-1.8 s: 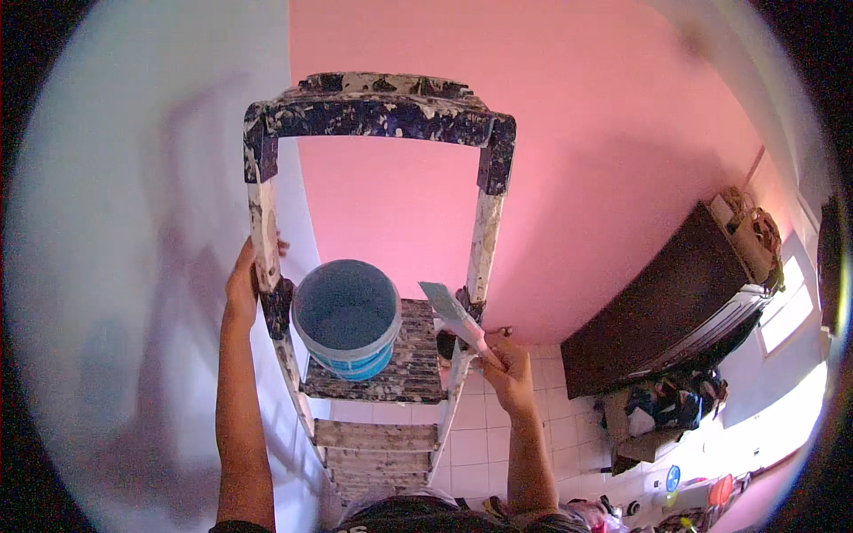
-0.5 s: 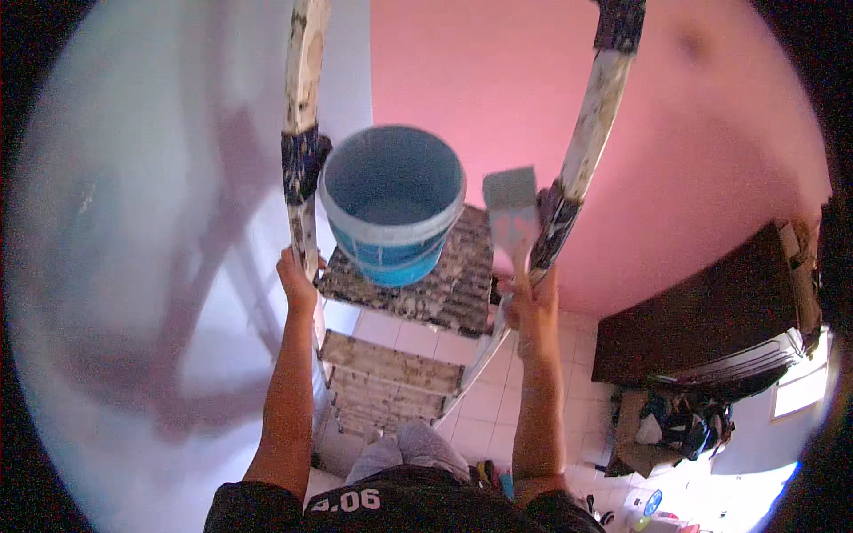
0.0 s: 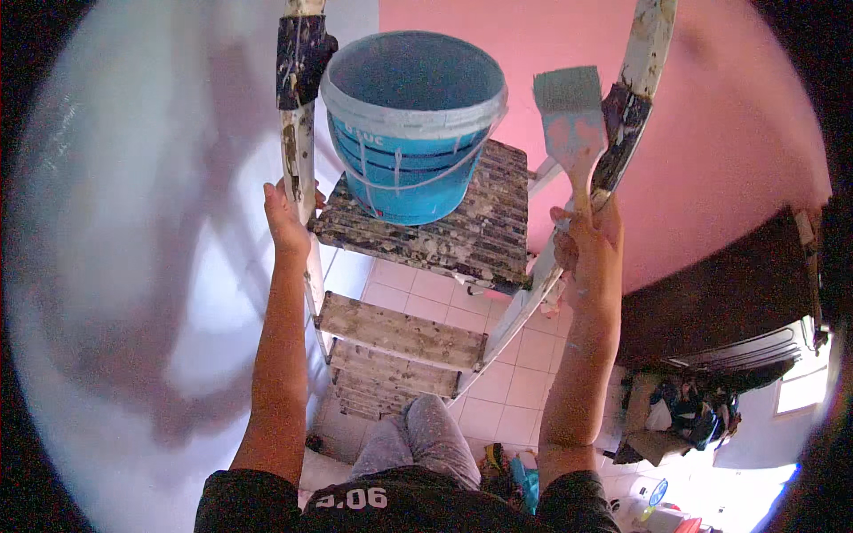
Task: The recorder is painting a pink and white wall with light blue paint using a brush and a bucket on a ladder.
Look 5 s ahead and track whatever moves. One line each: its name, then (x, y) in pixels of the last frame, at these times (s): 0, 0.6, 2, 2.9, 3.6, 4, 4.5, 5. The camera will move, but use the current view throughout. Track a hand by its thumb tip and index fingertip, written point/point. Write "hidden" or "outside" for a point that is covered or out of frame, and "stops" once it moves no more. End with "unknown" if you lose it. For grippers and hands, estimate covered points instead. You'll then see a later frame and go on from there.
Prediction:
wide paintbrush: (574, 140) (601, 157) (491, 325) (493, 309) (549, 285) (581, 273) (340, 280) (312, 281)
left hand: (259, 183)/(306, 176) (280, 167)/(313, 178) (280, 274)/(308, 273) (274, 270)/(309, 266) (292, 271)/(327, 268) (302, 275)/(326, 275) (299, 320)/(287, 310) (254, 518)/(253, 515)
right hand: (571, 207)/(581, 193) (566, 216)/(593, 183) (486, 347)/(505, 311) (491, 346)/(509, 309) (528, 324)/(543, 306) (550, 316)/(569, 300) (383, 301)/(381, 296) (336, 304)/(322, 281)

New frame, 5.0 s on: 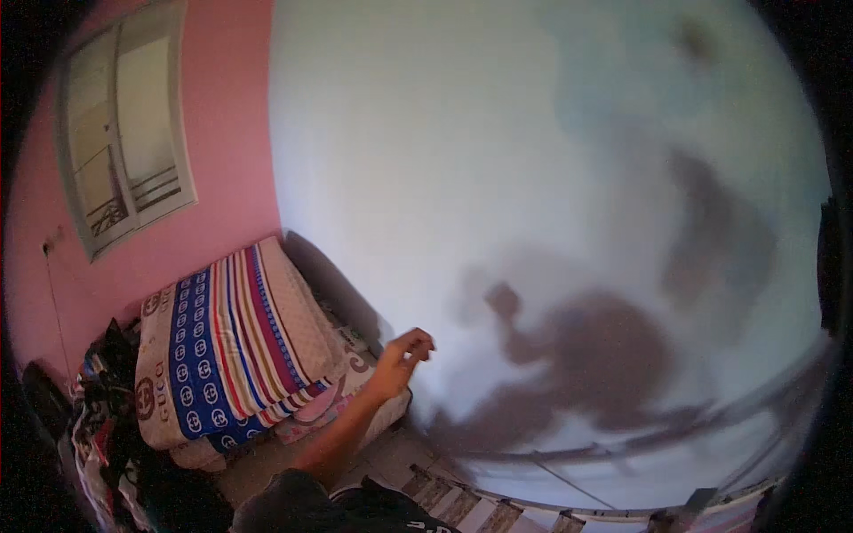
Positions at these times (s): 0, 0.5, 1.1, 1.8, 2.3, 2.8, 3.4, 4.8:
wide paintbrush: (696, 508) (580, 376) (512, 330) (575, 360) (678, 467) outside hidden hidden
left hand: (431, 345)/(435, 348) (353, 325)/(359, 331) (414, 330)/(420, 325) (450, 353)/(456, 349) (518, 409)/(521, 408) (463, 510)/(454, 503) (541, 489)/(539, 486) (472, 507)/(467, 506)
right hand: outside/(679, 516) (575, 405)/(566, 400) (519, 372)/(515, 386) (567, 402)/(563, 415) (648, 498)/(638, 504) outside unknown

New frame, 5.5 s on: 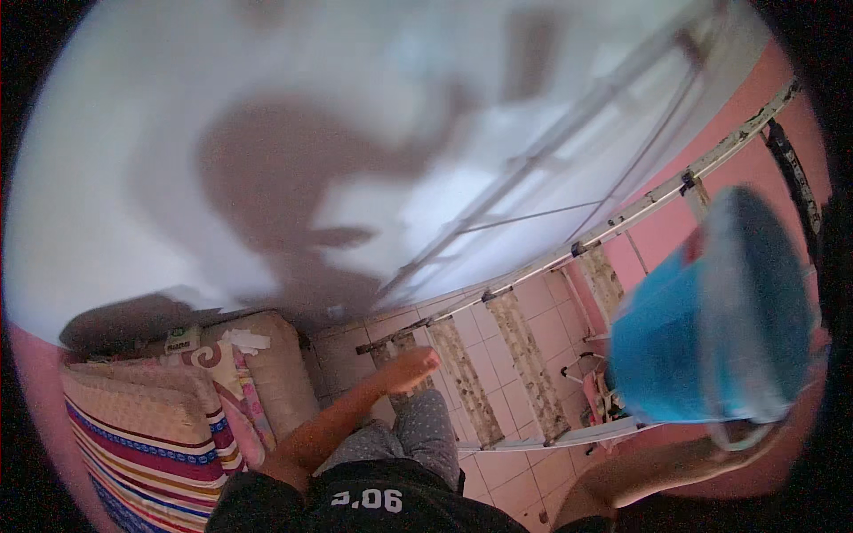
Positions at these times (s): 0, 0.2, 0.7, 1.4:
blue paint bucket: (713, 320) (539, 380) (384, 421) (382, 436)
wide paintbrush: hidden (669, 388) (496, 404) (474, 411)
left hand: (436, 369)/(434, 367) (425, 403)/(440, 402) (320, 408)/(371, 406) (357, 452)/(362, 421)
right hand: (735, 408)/(757, 402) (572, 440)/(613, 414) (453, 447)/(467, 433) (442, 457)/(453, 447)

